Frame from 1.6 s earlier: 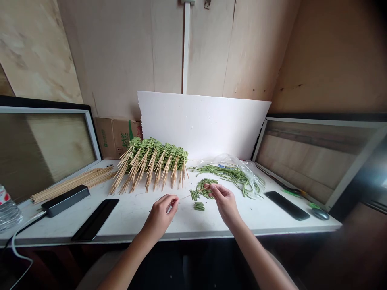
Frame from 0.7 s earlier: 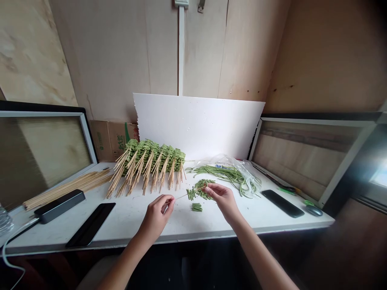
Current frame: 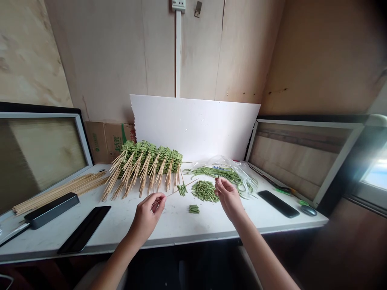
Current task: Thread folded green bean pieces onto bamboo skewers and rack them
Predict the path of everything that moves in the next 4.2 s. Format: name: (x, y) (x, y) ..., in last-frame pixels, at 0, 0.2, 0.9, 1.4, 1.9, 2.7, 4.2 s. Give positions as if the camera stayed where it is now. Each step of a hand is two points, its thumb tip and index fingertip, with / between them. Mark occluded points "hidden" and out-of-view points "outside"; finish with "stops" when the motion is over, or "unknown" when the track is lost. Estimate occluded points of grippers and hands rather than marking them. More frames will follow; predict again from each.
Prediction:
bamboo skewer with green bean pieces: (178, 191) (183, 195) (184, 196) (185, 197) (185, 197) (187, 198) (181, 195)
left hand: (165, 200)/(166, 200) (170, 203)/(170, 203) (172, 204)/(172, 205) (172, 204)/(172, 206) (172, 204)/(173, 206) (173, 207)/(174, 208) (170, 204)/(170, 205)
right hand: (216, 181)/(215, 183) (215, 183)/(216, 182) (210, 185)/(207, 183) (208, 186)/(205, 185) (207, 186)/(206, 185) (204, 189)/(202, 189) unknown

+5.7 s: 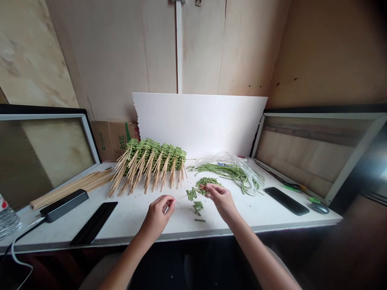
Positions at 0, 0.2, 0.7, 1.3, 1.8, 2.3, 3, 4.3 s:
short green bean piece: (200, 221) (200, 221) (200, 221) (198, 220) (208, 190) (203, 191) (205, 189) (203, 185)
right hand: (208, 186)/(205, 185) (207, 187)/(205, 186) (199, 193)/(198, 194) (199, 219)/(198, 220) (210, 185)/(208, 188) (211, 183)/(206, 187) (211, 183)/(208, 188) (209, 184)/(206, 185)

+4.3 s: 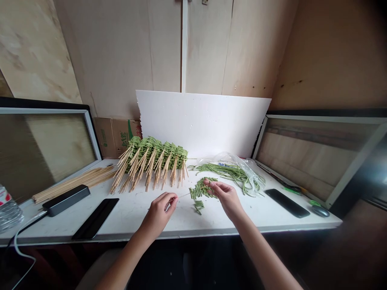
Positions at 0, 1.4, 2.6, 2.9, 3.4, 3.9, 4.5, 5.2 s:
bamboo skewer with green bean pieces: (190, 193) (183, 187) (190, 194) (189, 193) (189, 192) (190, 193) (192, 196) (187, 190)
right hand: (212, 184)/(208, 184) (199, 204)/(198, 207) (211, 184)/(208, 187) (209, 186)/(209, 186) (211, 184)/(208, 186) (209, 185)/(207, 185) (204, 189)/(202, 190) (202, 203)/(198, 205)

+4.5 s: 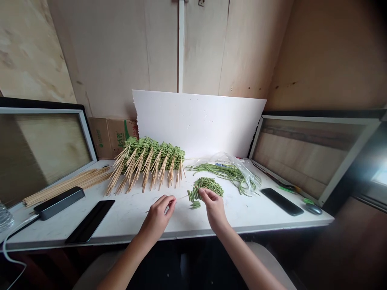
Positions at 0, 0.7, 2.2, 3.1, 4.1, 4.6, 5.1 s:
bamboo skewer with green bean pieces: (189, 196) (183, 190) (184, 192) (186, 195) (186, 193) (185, 194) (181, 190)
left hand: (173, 201)/(176, 203) (168, 198)/(170, 198) (170, 199)/(171, 199) (170, 200)/(173, 202) (172, 200)/(174, 202) (171, 201)/(174, 203) (167, 196)/(168, 198)
right hand: (201, 189)/(199, 190) (199, 203)/(195, 205) (205, 185)/(202, 185) (204, 188)/(203, 187) (205, 186)/(204, 187) (199, 191)/(198, 192) (198, 199)/(193, 195)

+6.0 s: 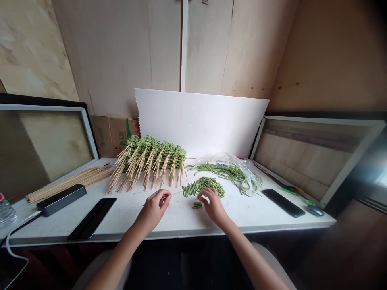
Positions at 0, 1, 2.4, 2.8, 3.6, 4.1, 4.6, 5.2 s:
left hand: (170, 197)/(171, 197) (171, 198)/(173, 201) (171, 200)/(174, 202) (170, 201)/(173, 205) (161, 204)/(170, 206) (162, 201)/(170, 204) (162, 200)/(169, 202) (162, 197)/(167, 200)
right hand: (200, 196)/(198, 199) (207, 188)/(205, 187) (204, 190)/(203, 190) (204, 191)/(204, 192) (201, 193)/(201, 193) (200, 194)/(199, 193) (198, 192)/(198, 186) (199, 201)/(198, 204)

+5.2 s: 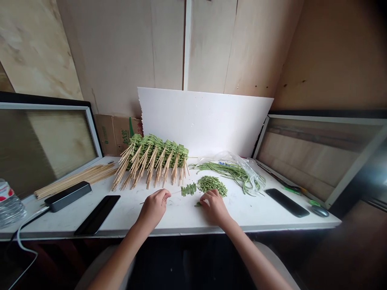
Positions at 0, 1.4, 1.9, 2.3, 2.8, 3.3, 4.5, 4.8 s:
right hand: (202, 200)/(200, 202) (205, 188)/(203, 189) (203, 189)/(201, 189) (202, 190)/(200, 191) (202, 189)/(201, 190) (215, 181)/(216, 182) (208, 184)/(206, 183) (209, 185)/(206, 183)

